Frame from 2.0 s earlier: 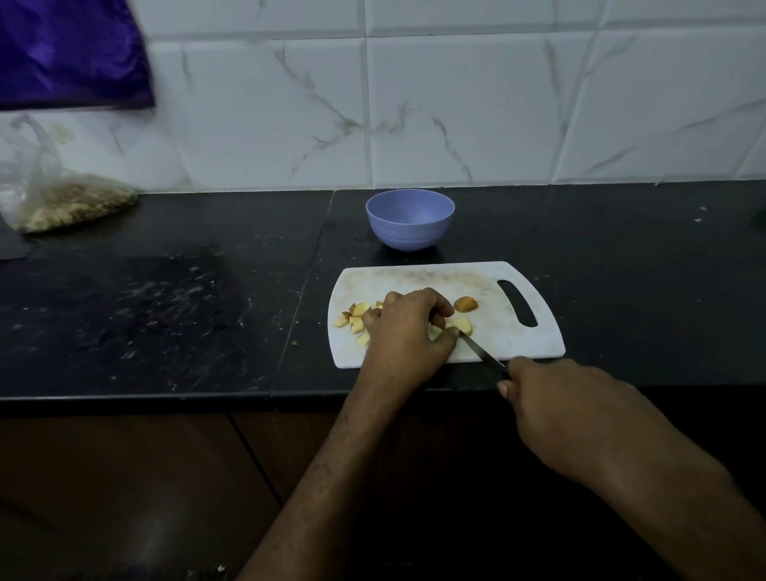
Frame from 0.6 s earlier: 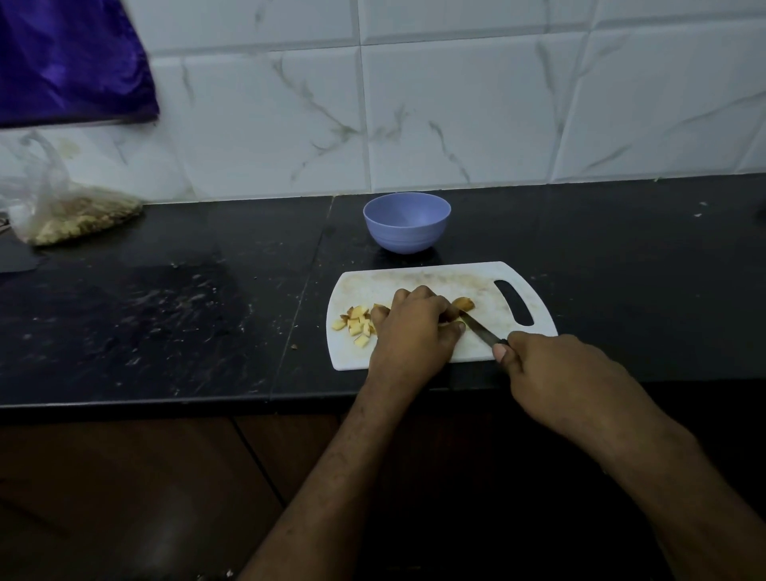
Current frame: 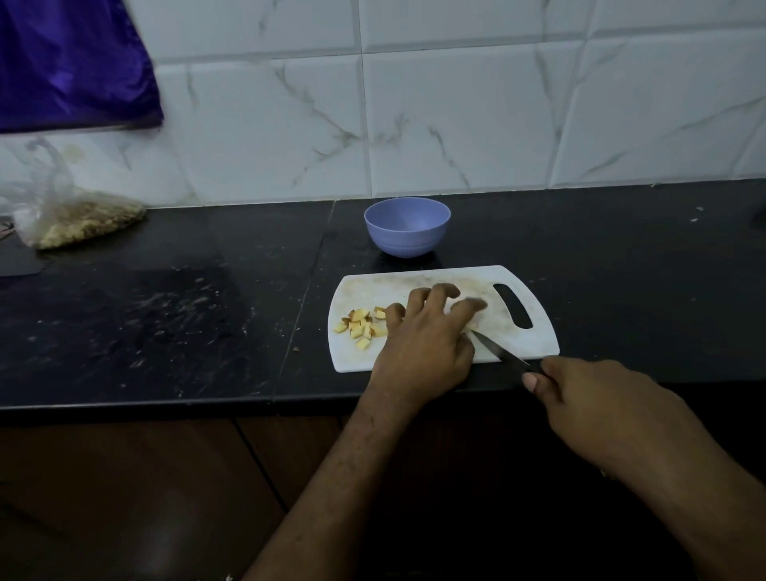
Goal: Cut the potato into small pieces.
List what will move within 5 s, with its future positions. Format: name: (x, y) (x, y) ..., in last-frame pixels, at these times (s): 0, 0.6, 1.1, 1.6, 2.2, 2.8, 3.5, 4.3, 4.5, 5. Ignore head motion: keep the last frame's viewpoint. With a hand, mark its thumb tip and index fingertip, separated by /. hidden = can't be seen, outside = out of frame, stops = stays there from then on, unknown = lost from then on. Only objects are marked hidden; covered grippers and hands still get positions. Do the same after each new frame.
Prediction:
black-handled knife: (512, 361) (529, 352) (527, 356) (528, 355) (524, 354) (523, 350) (503, 345) (517, 341) (513, 343) (502, 344)
brown-skinned potato chunk: (463, 308) (466, 308) (465, 313) (461, 312) (478, 314) (478, 317) (466, 319) (460, 316) (471, 318) (467, 317)
left hand: (470, 333)/(480, 298) (446, 318)/(464, 296) (470, 315)/(467, 299) (457, 308)/(465, 308) (477, 313)/(484, 306) (473, 315)/(481, 304) (466, 317)/(466, 317) (463, 308)/(465, 301) (469, 315)/(477, 303) (463, 315)/(467, 314)
right hand: (525, 362)/(556, 397) (537, 345)/(560, 379) (533, 356)/(548, 379) (532, 354)/(546, 376) (528, 354)/(542, 378) (524, 349)/(549, 383) (505, 344)/(530, 377) (518, 337)/(541, 371) (514, 339)/(536, 370) (502, 344)/(524, 377)

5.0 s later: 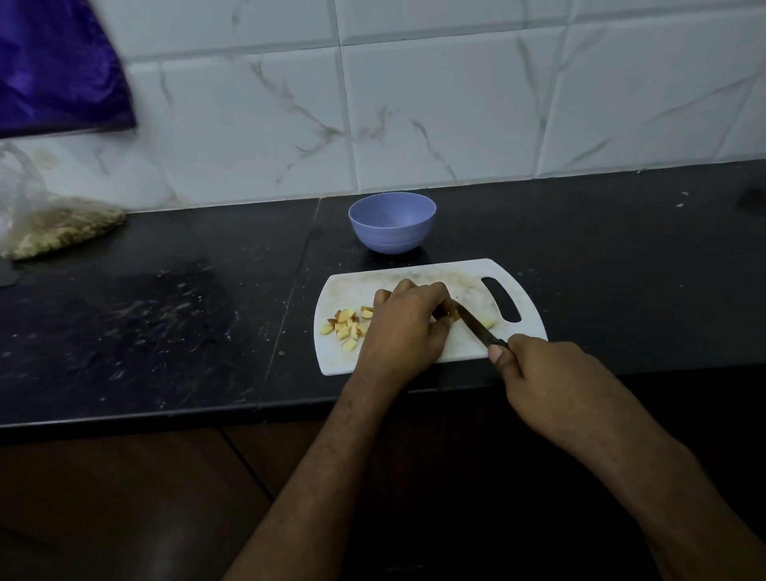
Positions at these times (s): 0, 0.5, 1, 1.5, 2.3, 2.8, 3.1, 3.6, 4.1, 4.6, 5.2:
black-handled knife: (490, 340) (481, 339) (480, 351) (506, 342) (495, 356) (497, 345) (491, 348) (497, 349) (523, 337) (513, 356) (494, 351)
left hand: (450, 312)/(455, 310) (446, 319)/(455, 320) (438, 307)/(442, 306) (459, 312)/(463, 301) (461, 311)/(455, 313) (452, 312)/(456, 300) (452, 309)/(452, 308) (456, 315)/(452, 314) (450, 297)/(456, 289) (470, 316)/(469, 314) (464, 317)/(464, 317)
right hand: (490, 340)/(512, 373) (482, 338)/(499, 361) (482, 350)/(501, 372) (510, 338)/(540, 374) (496, 359)/(509, 374) (498, 341)/(518, 367) (493, 344)/(514, 366) (498, 342)/(519, 368) (525, 335)/(546, 367) (515, 352)/(534, 381) (495, 350)/(505, 369)

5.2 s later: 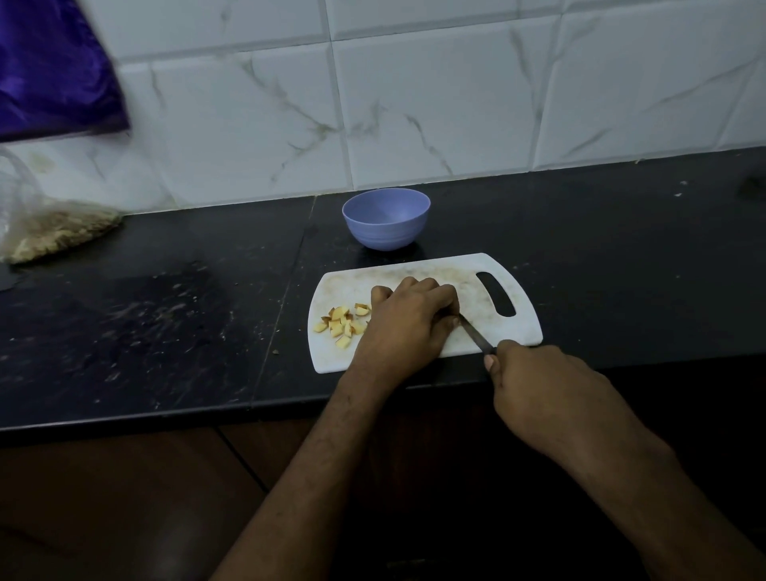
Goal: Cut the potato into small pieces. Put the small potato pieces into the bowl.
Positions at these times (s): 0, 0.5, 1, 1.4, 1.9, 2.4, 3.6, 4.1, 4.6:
black-handled knife: (486, 346) (496, 350) (483, 345) (490, 342) (495, 326) (499, 311) (508, 312) stops
bunch of diced potato pieces: (342, 323) (342, 323) (342, 323) (342, 323) (342, 323) (342, 323) (391, 320) (383, 314) (398, 311)
left hand: (457, 312)/(457, 312) (445, 311)/(453, 308) (447, 316)/(449, 306) (445, 313)/(442, 307) (429, 302)/(434, 294) (443, 304)/(439, 304) (331, 248)/(374, 256) (326, 265)/(374, 272) (345, 262)/(370, 261)
right hand: (487, 345)/(498, 364) (498, 358)/(511, 370) (483, 347)/(500, 358) (495, 341)/(506, 344) (491, 324)/(510, 337) (503, 321)/(513, 317) (434, 284)/(417, 268) (388, 307)/(401, 275) (422, 286)/(412, 282)

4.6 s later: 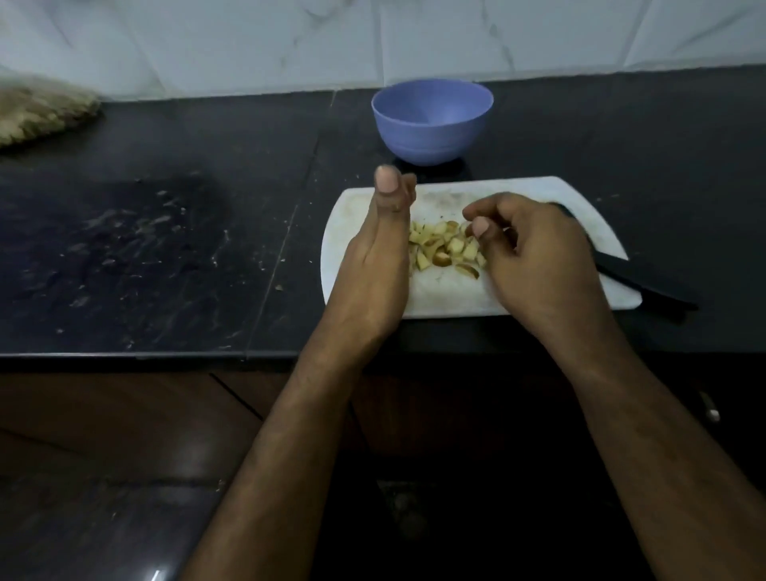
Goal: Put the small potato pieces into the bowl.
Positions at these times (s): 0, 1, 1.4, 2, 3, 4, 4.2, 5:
bunch of diced potato pieces: (443, 247) (434, 255) (418, 258) (413, 268) (441, 190) (436, 122) stops
left hand: (380, 168)/(411, 173) (414, 260)/(411, 209) (414, 268)/(394, 220) (416, 249)/(410, 227) (417, 157)/(438, 137) (417, 65)/(418, 52) (424, 86)/(425, 76) (430, 233)/(432, 228)
right hand: (480, 214)/(465, 207) (475, 224)/(468, 203) (429, 247)/(431, 192) (445, 249)/(421, 219) (444, 137)/(438, 114) (454, 55)/(445, 54) (459, 64)/(447, 62) (443, 232)/(436, 223)

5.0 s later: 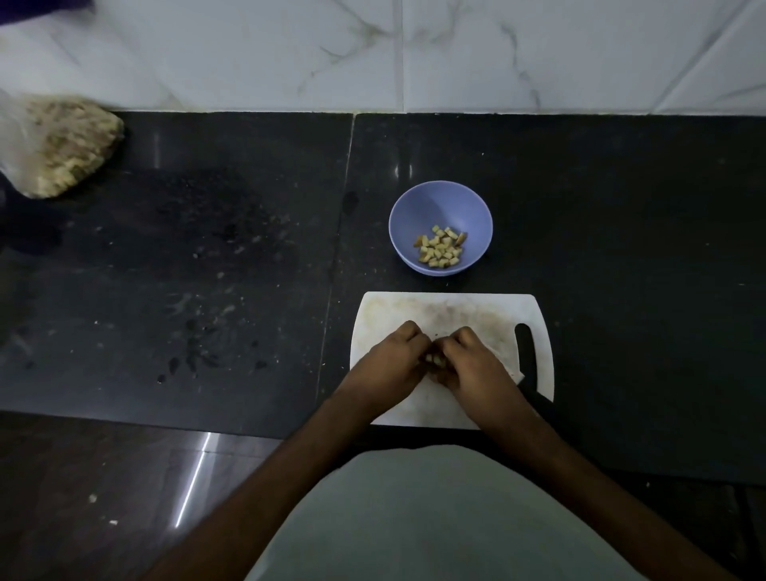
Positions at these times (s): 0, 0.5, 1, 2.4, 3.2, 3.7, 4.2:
left hand: (425, 365)/(427, 356) (420, 350)/(429, 341) (439, 258)/(445, 248) (429, 378)/(432, 363) (440, 346)/(440, 333) (447, 346)/(474, 347) (432, 267)/(459, 276)
right hand: (433, 368)/(430, 353) (432, 355)/(431, 335) (448, 263)/(449, 240) (445, 369)/(439, 360) (507, 337)/(503, 336) (525, 332)/(514, 324) (462, 302)/(458, 284)

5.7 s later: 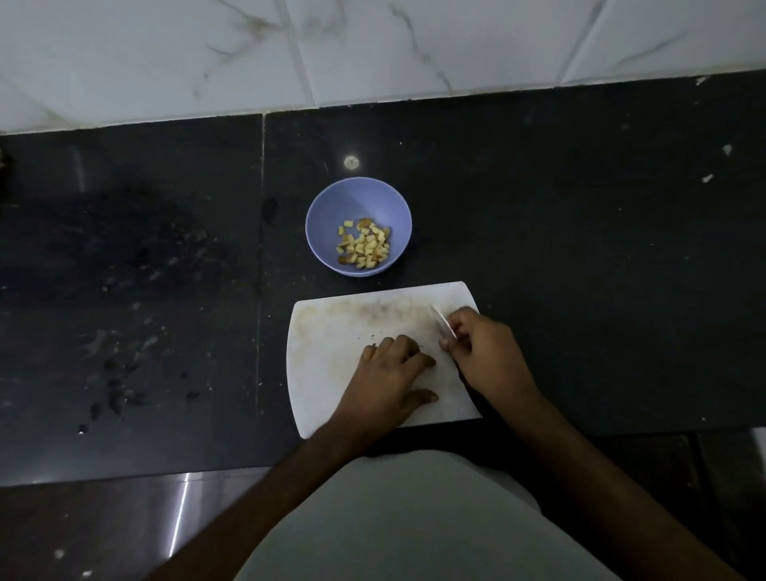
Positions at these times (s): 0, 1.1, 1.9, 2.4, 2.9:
black-handled knife: (450, 332) (463, 352) (463, 352) (463, 352) (465, 342)
blue plastic bowl: (359, 226) (359, 224) (385, 330) (386, 328) (387, 313)
bunch of diced potato pieces: (363, 243) (362, 241) (387, 343) (389, 341) (390, 328)
left hand: (433, 390)/(432, 362) (311, 260)/(339, 251) (315, 358)/(334, 345) (309, 352)/(300, 349) (343, 335)/(328, 332)
right hand: (443, 337)/(446, 329) (384, 278)/(388, 240) (423, 387)/(414, 346) (465, 354)/(481, 333) (460, 335)/(476, 316)

